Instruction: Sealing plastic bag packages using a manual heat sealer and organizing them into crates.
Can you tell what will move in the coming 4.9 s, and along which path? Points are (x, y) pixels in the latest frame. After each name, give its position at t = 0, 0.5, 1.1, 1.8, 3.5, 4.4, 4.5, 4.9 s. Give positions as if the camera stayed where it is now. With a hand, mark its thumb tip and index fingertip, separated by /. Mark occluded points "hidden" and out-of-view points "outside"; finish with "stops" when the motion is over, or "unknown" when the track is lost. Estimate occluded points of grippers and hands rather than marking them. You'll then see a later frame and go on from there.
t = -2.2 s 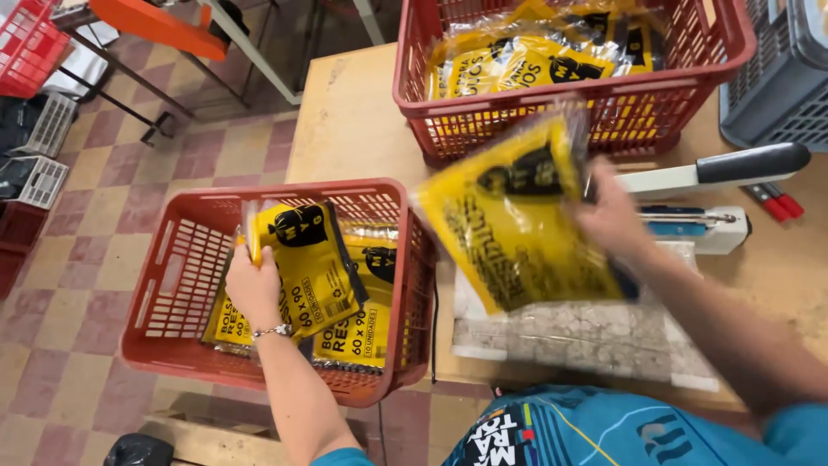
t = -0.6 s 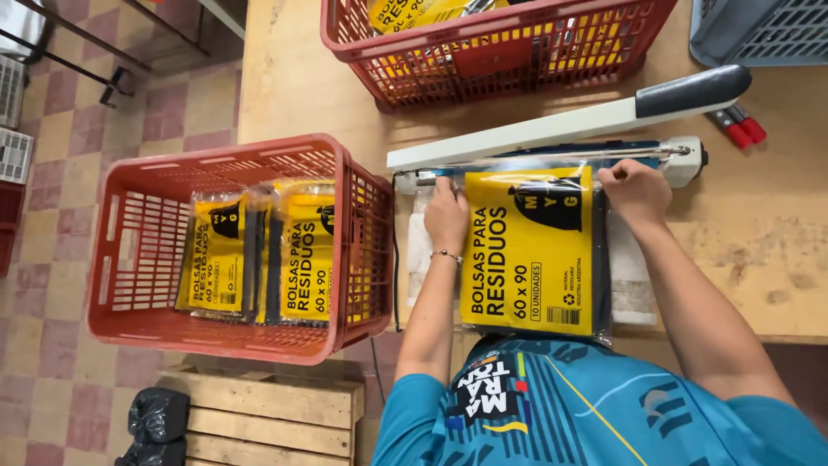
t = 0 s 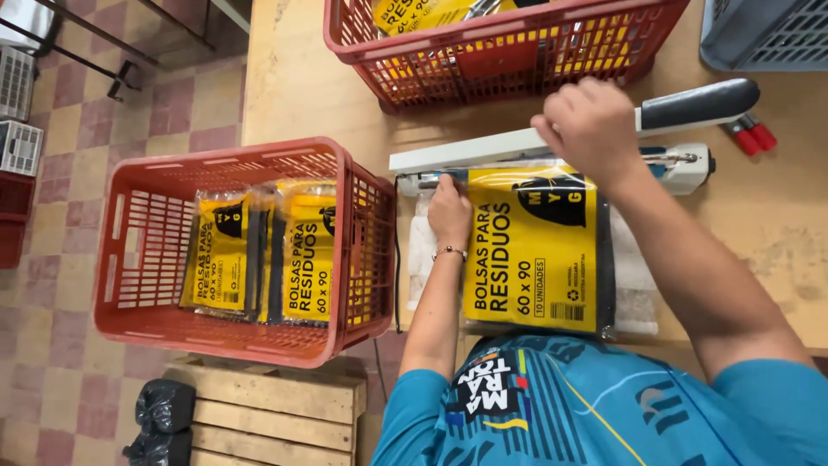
yellow garbage bag package: (537, 249) (535, 258) (536, 246) (536, 246) (535, 101) outside stops
yellow garbage bag package: (310, 259) (310, 259) (310, 259) (320, 248) (346, 344) (540, 260) (540, 257) (534, 252)
white heat sealer lever with black grip: (569, 133) (546, 155) (528, 163) (537, 152) (565, 134) stops
left hand: (458, 195)/(454, 190) (460, 185)/(453, 189) (285, 209)/(276, 217) (307, 228)/(291, 239) (284, 374)/(253, 360) (485, 214)/(465, 205) (476, 203)/(459, 195) (460, 188)/(455, 191)
right hand: (543, 118)/(562, 128) (545, 130)/(570, 146) (557, 132)/(574, 151) (555, 120)/(581, 136) (596, 76)/(617, 76) (574, 201)/(591, 194) (586, 188)/(592, 187) (590, 166)/(606, 171)

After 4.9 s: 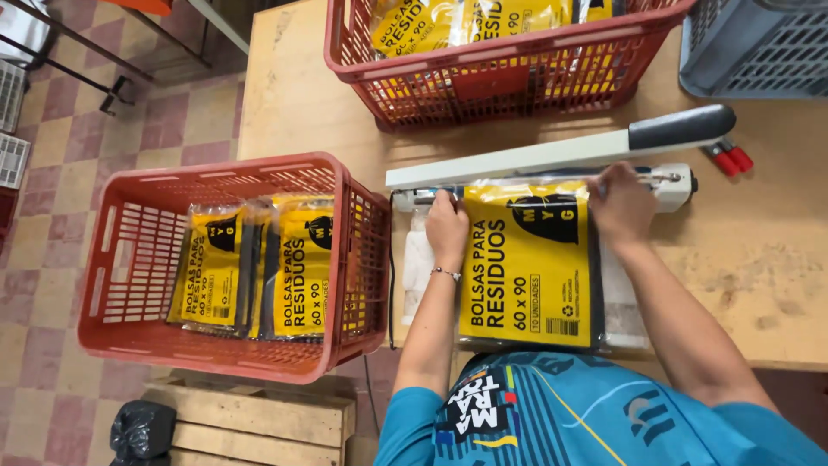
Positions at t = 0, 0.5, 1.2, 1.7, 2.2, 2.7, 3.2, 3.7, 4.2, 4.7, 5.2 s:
yellow garbage bag package: (530, 265) (527, 271) (526, 263) (526, 263) (526, 263) (525, 268) (511, 275) (494, 279) (495, 30) (481, 32) (481, 32)
yellow garbage bag package: (301, 272) (301, 272) (315, 272) (324, 263) (325, 264) (312, 267) (147, 255) (307, 333) (336, 329) (502, 272) (532, 293)
white heat sealer lever with black grip: (559, 151) (539, 177) (533, 178) (538, 173) (530, 164) (562, 156) stops
left hand: (458, 203)/(453, 205) (456, 204)/(453, 203) (281, 235)/(278, 242) (279, 254)/(274, 256) (287, 245)/(281, 251) (287, 249)/(280, 246) (121, 304)/(94, 305) (227, 389)/(195, 356) (258, 405)/(269, 412) (440, 269)/(432, 258) (459, 245)/(453, 248)
right hand: (584, 182)/(599, 187) (538, 149)/(556, 152) (549, 152)/(561, 161) (547, 148)/(561, 159) (564, 152)/(561, 157) (541, 255)/(584, 249) (545, 253)/(559, 261) (516, 272)/(516, 272) outside (559, 235)/(566, 214) (585, 227)/(598, 216)

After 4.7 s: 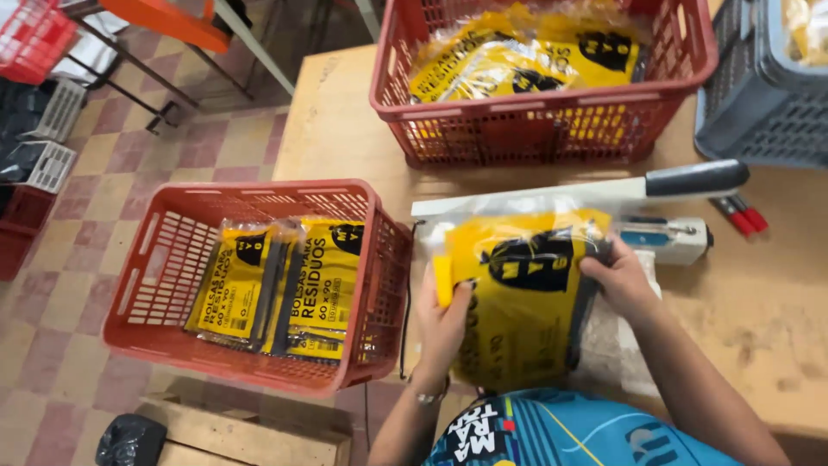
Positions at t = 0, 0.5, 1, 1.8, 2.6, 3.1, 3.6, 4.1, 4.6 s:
yellow garbage bag package: (520, 298) (547, 324) (546, 310) (548, 301) (546, 303) (544, 303) (547, 305) (547, 308) (509, 301)
white heat sealer lever with black grip: (580, 193) (580, 193) (580, 193) (580, 192) (566, 222) (565, 224) (565, 224) (572, 211) (585, 198)
left hand: (462, 286)/(455, 275) (478, 271)/(472, 274) (477, 244)/(475, 248) (475, 237)/(472, 243) (488, 257)/(480, 267) (493, 271)/(484, 275) (518, 276)/(494, 273) (511, 283)/(495, 276) (483, 305)/(479, 288)
right hand: (576, 267)/(583, 248) (602, 263)/(614, 255) (612, 232)/(616, 232) (586, 192)/(594, 198) (580, 201)/(594, 215) (582, 202)/(595, 216) (582, 202)/(594, 216) (580, 191)/(582, 191) (562, 302)/(587, 269)

